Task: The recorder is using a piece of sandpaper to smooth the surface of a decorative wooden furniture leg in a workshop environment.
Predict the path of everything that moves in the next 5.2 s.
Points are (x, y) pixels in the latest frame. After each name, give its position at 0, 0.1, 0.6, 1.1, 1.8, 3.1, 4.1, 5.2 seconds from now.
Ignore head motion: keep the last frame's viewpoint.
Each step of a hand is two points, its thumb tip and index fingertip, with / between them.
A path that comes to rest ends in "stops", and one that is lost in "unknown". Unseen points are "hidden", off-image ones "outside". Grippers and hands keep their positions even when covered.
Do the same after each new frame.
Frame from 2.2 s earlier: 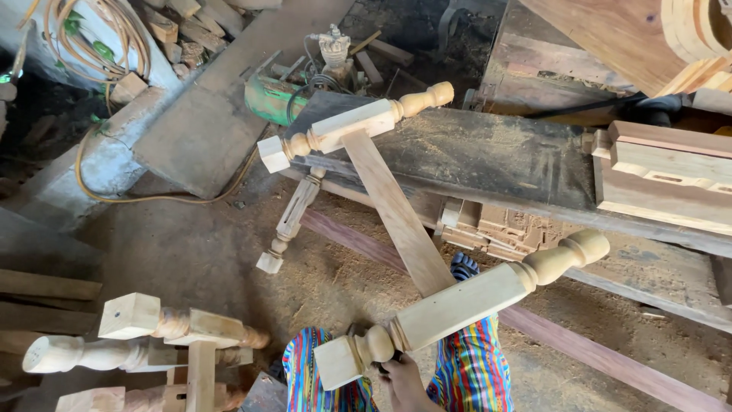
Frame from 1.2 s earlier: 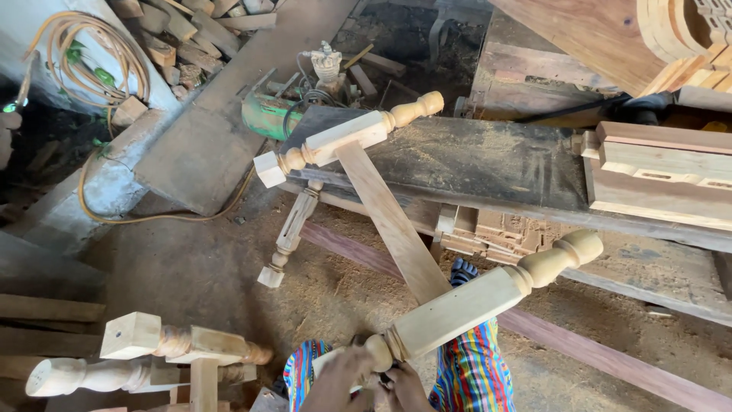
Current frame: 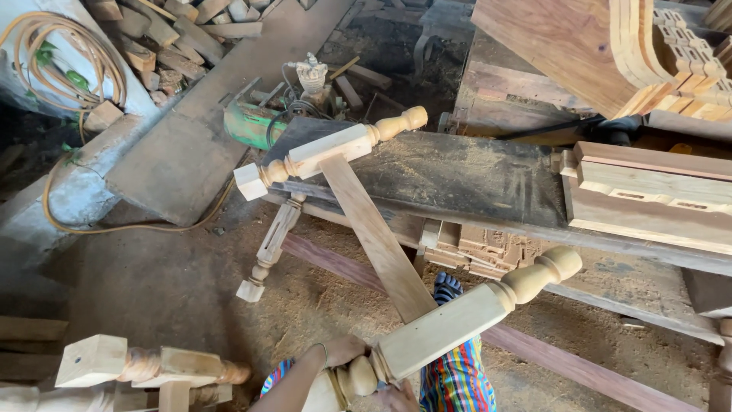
left hand: (364, 350)/(366, 362) (362, 346)/(363, 357) (374, 359)/(362, 352) (371, 349)/(381, 351) (365, 345)/(367, 321) (363, 341)/(371, 338) (365, 338)/(366, 337) (370, 351)/(363, 313)
right hand: (383, 388)/(384, 374) (390, 372)/(398, 361) (398, 355)/(407, 352) (404, 356)/(413, 349) (399, 358)/(411, 350) (397, 356)/(411, 350) (401, 355)/(413, 349) (399, 351)/(413, 344)

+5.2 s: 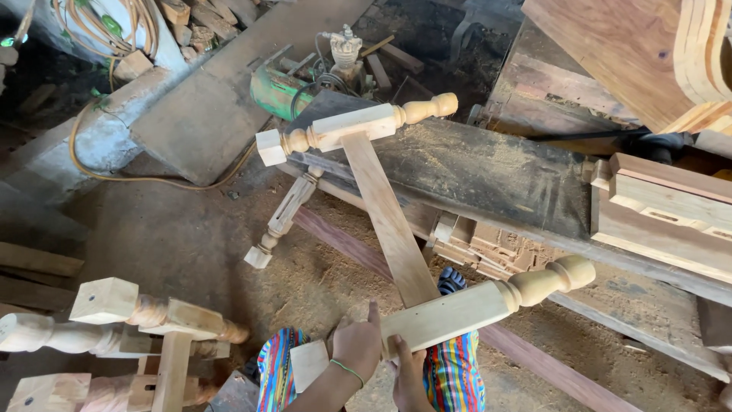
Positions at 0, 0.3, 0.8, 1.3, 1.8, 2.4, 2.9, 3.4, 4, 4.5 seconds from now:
left hand: (369, 336)/(367, 298) (366, 320)/(365, 322) (364, 327)/(362, 310) (368, 320)/(370, 312) (359, 338)/(358, 335) (358, 326)/(357, 325) (320, 351)/(334, 321) (341, 348)/(343, 323) (352, 319)/(349, 317) (362, 332)/(358, 316)
right hand: (398, 340)/(412, 335) (396, 341)/(409, 336) (397, 341)/(409, 335) (400, 343)/(412, 336) (400, 340)/(413, 333) (402, 340)/(412, 330) (401, 341)/(409, 330) (401, 341)/(408, 331) (386, 376)/(373, 355) (366, 361)/(362, 350)

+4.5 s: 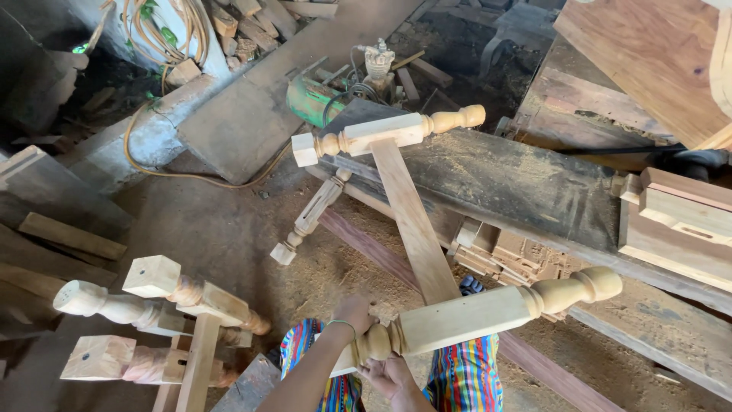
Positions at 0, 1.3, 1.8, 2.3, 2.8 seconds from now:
H-shaped wooden frame with two turned legs: (414, 222) (417, 219) (417, 215) (417, 216) (410, 205)
small dark piece of sandpaper: hidden (377, 371) (379, 365) (382, 366) (373, 354)
left hand: (375, 320)/(373, 304) (393, 355)/(379, 325) (392, 350)/(375, 319) (392, 348)/(378, 313) (363, 316)/(364, 298)

